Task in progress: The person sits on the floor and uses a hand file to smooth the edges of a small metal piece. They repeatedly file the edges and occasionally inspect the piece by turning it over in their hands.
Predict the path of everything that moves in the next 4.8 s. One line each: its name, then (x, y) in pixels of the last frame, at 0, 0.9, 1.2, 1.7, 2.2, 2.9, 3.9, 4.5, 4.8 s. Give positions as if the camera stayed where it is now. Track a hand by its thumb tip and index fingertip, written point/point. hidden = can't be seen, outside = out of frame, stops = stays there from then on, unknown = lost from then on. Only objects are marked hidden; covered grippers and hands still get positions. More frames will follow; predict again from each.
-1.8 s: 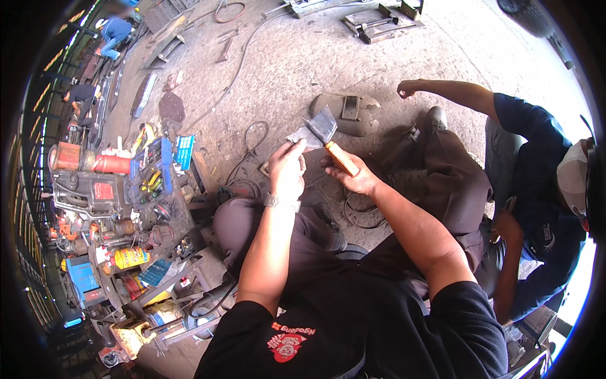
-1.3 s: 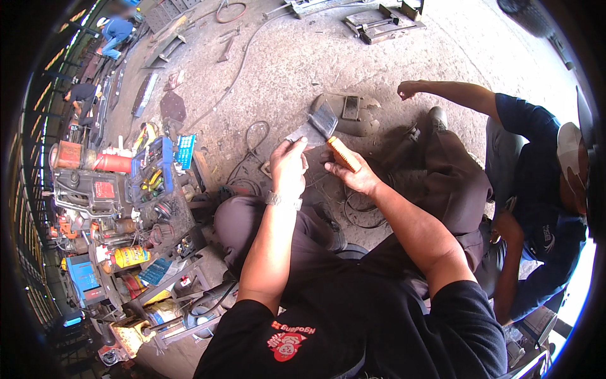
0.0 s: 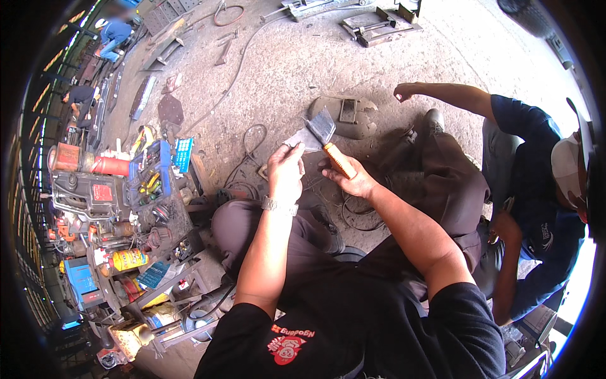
hand file with orange T-handle: (331, 150) (332, 148) (330, 150) (322, 160) (320, 159) (318, 160) (314, 164) stops
left hand: (301, 145)/(301, 145) (304, 145)/(305, 142) (302, 145)/(303, 141) (301, 146)/(301, 152) (300, 147)/(300, 152) (297, 144)/(296, 153) (298, 148)/(295, 155) stops
right hand: (326, 174)/(321, 163) (327, 173)/(323, 160) (332, 171)/(331, 160) (346, 164)/(344, 159) (343, 163)/(345, 158) (342, 169)/(343, 160) (336, 181)/(337, 173) stops

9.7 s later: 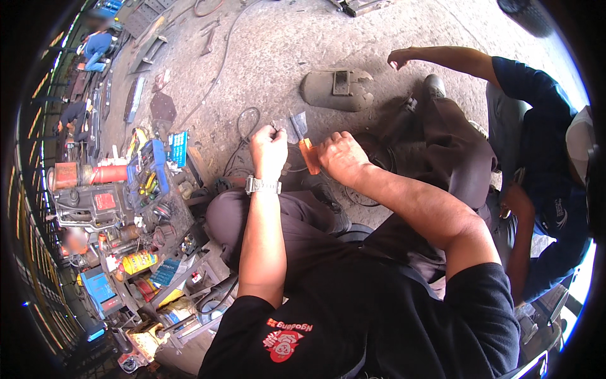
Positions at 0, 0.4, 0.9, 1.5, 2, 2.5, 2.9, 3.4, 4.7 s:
small flat metal plate: (290, 128) (290, 129) (289, 130) (270, 106) (253, 89) (264, 88) (277, 86) (315, 89) (326, 68)
hand file with orange T-handle: (305, 146) (304, 147) (302, 148) (310, 120) (319, 144) (324, 136) stops
left hand: (281, 129)/(280, 137) (283, 132)/(281, 140) (281, 134)/(280, 139) (260, 112)/(261, 109) (234, 96)/(235, 91) (243, 93)/(246, 90) (264, 89)/(268, 83) (301, 89)/(301, 90) (311, 74)/(301, 74)
right hand: (329, 159)/(330, 152) (328, 160)/(330, 155) (326, 162)/(327, 156) (334, 139)/(335, 130) (338, 148)/(335, 143) (336, 141)/(339, 134) (315, 68)/(311, 81) (338, 77)/(346, 87) (352, 66)/(360, 71)

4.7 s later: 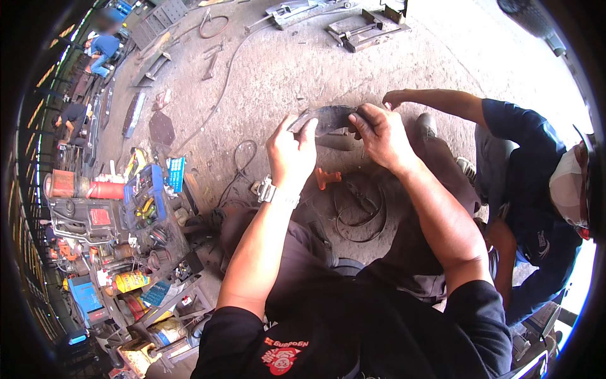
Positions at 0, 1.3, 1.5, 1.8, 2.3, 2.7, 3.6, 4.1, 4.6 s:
small flat metal plate: (327, 118) (327, 120) (326, 122) (330, 124) (334, 126) (333, 130) (331, 137) stops
left hand: (312, 123)/(302, 121) (309, 124)/(315, 122) (304, 125)/(311, 122) (307, 127)/(312, 124) (313, 130)/(320, 126) (328, 141)/(336, 141) (336, 150)/(339, 152) (334, 146)/(337, 141) (338, 147)/(337, 141)
right hand: (351, 119)/(358, 124) (343, 122)/(346, 111) (346, 117)/(349, 120) (352, 115)/(354, 122) (354, 115)/(356, 119) (324, 165)/(350, 110) (327, 169)/(338, 115) (329, 162)/(340, 115) (334, 161)/(341, 116)

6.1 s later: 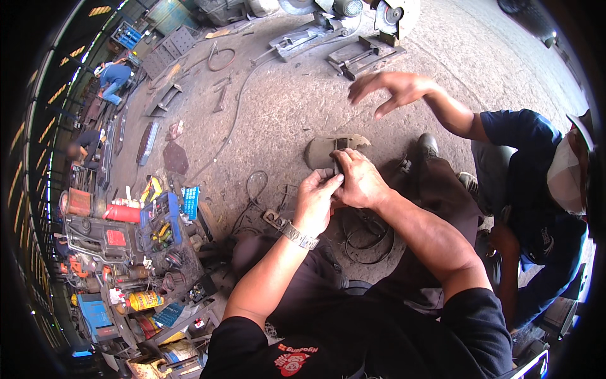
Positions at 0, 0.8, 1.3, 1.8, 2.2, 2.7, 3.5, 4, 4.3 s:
small flat metal plate: (335, 168) (333, 170) (333, 170) (332, 171) (328, 168) (329, 172) stops
left hand: (336, 176)/(339, 174) (337, 177)/(335, 175) (337, 177)/(336, 175) (336, 178)/(334, 177) (331, 175)/(330, 173) (327, 175)/(328, 171) stops
right hand: (335, 183)/(337, 154) (333, 186)/(334, 159) (334, 187)/(333, 161) (334, 188)/(333, 163) (331, 186)/(332, 150) (327, 187)/(332, 153) (324, 186)/(333, 166) stops

